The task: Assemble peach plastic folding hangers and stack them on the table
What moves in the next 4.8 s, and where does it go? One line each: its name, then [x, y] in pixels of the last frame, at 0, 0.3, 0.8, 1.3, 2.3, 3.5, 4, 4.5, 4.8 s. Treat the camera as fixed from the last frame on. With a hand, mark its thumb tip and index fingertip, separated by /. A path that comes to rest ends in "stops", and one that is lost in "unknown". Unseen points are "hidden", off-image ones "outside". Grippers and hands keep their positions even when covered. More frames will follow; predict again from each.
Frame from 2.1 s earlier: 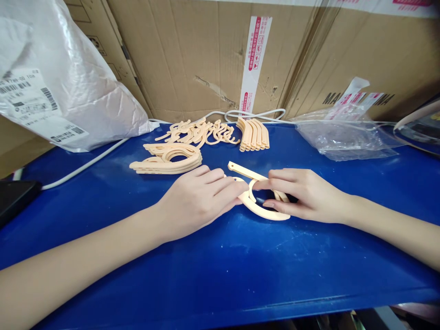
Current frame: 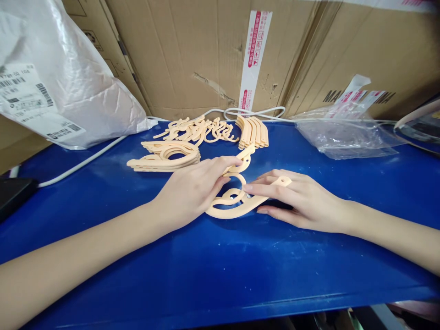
peach plastic folding hanger: [230, 190] [231, 189] [230, 189] [226, 195] [224, 198] [222, 193] [228, 188] [224, 186] [225, 186]
small peach plastic hook piece: [236, 194] [240, 195] [261, 181] [277, 186] [273, 185] [268, 182] [267, 184] stops
left hand: [228, 176]/[240, 165] [227, 176]/[239, 166] [226, 175]/[234, 163] [226, 174]/[234, 163] [221, 181]/[224, 180] [246, 220]/[251, 182] [237, 212]/[255, 193] [223, 207]/[234, 202] [238, 213]/[235, 204]
right hand: [263, 210]/[241, 191] [265, 211]/[241, 197] [268, 190]/[249, 158] [280, 178]/[255, 170] [264, 189]/[253, 185] [264, 186]/[258, 181] [266, 190]/[256, 184] [271, 188]/[251, 181] [262, 189]/[258, 183]

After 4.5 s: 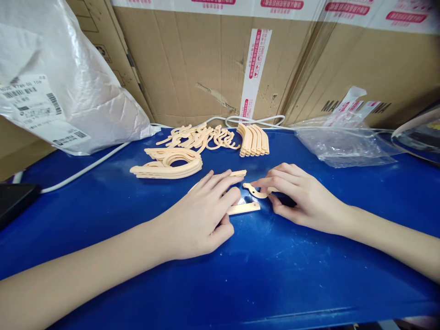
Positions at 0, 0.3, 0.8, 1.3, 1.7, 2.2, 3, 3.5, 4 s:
small peach plastic hook piece: [265, 192] [266, 191] [270, 192] [268, 183] [267, 189] [270, 189] [272, 190] stops
left hand: [226, 216]/[236, 211] [241, 222]/[237, 213] [242, 214]/[232, 217] [244, 212]/[232, 215] [247, 209]/[236, 214] [247, 205]/[238, 209] [247, 204]/[243, 205] [246, 205]/[242, 205] [245, 206]/[248, 203]
right hand: [273, 197]/[254, 190] [264, 198]/[260, 192] [266, 201]/[270, 201] [273, 185]/[273, 188] [268, 195]/[257, 192] [271, 195]/[262, 197] [263, 200]/[258, 196] [262, 197]/[253, 191] [264, 199]/[262, 196]

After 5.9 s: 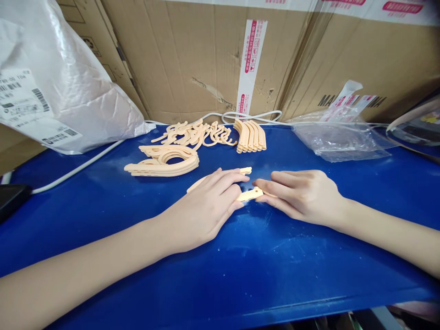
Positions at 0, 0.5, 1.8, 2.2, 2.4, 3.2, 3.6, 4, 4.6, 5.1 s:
right hand: [261, 197]/[259, 186] [261, 201]/[249, 189] [262, 201]/[249, 191] [259, 205]/[248, 200] [257, 204]/[249, 203] [257, 200]/[250, 200] [258, 198]/[249, 201] [258, 196]/[250, 201] [257, 200]/[257, 206] [259, 200]/[258, 201]

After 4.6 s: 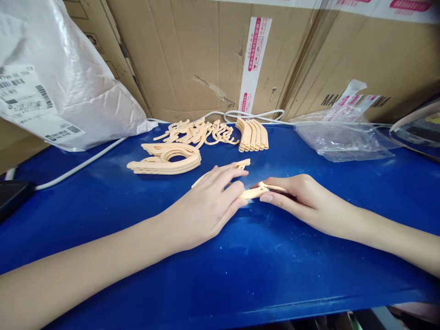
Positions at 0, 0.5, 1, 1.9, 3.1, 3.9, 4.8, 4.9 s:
small peach plastic hook piece: [274, 188] [272, 192] [272, 195] [276, 198] [273, 191] [273, 194] stops
right hand: [261, 199]/[260, 205] [263, 199]/[260, 200] [263, 198]/[261, 188] [262, 200]/[257, 192] [256, 199]/[262, 206] [262, 198]/[259, 202] [262, 198]/[253, 190] [262, 198]/[253, 189]

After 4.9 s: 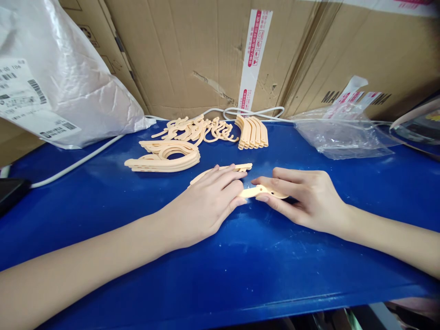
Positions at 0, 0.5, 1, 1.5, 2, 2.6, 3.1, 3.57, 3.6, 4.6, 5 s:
peach plastic folding hanger: [232, 184] [232, 184] [233, 186] [235, 186] [236, 188] [236, 187] [235, 186] [231, 190] [230, 192] [221, 196] [221, 197]
small peach plastic hook piece: [274, 193] [275, 194] [276, 197] [278, 200] [280, 202] [280, 200] [282, 199] [278, 204] [278, 207] [254, 199] [246, 209]
left hand: [242, 199]/[242, 197] [243, 200]/[240, 200] [245, 202]/[242, 200] [246, 203]/[244, 203] [246, 206]/[244, 205] [246, 204]/[245, 203] [246, 203]/[243, 204] [244, 198]/[240, 200] [243, 195]/[240, 199] [226, 179]/[228, 163] [226, 179]/[227, 167]
right hand: [262, 196]/[253, 186] [263, 196]/[254, 188] [262, 199]/[261, 200] [263, 201]/[260, 203] [263, 204]/[268, 208] [263, 203]/[262, 202] [262, 203]/[269, 205] [263, 216]/[266, 207] [263, 220]/[267, 210] [272, 232]/[267, 222] [268, 238]/[262, 229]

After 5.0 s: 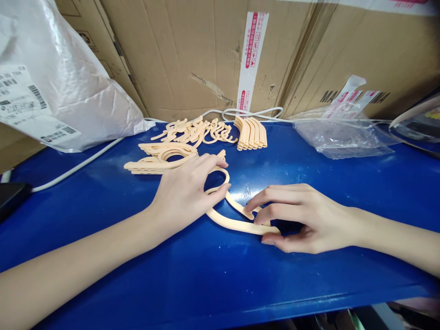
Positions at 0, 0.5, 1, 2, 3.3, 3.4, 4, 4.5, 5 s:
peach plastic folding hanger: [220, 199] [224, 195] [223, 194] [247, 197] [245, 195] [246, 195] [247, 199] [243, 197] [240, 200]
left hand: [224, 181]/[226, 169] [228, 187]/[231, 179] [229, 186]/[228, 179] [219, 186]/[235, 186] [224, 194]/[241, 176] [225, 196]/[243, 177] [225, 208]/[249, 181] [235, 216]/[249, 182] [247, 227]/[242, 181]
right hand: [266, 239]/[260, 231] [271, 220]/[247, 219] [273, 215]/[248, 218] [273, 184]/[258, 192] [266, 187]/[260, 184] [265, 194]/[257, 191] [265, 206]/[258, 196] [266, 236]/[247, 207] [261, 208]/[250, 178]

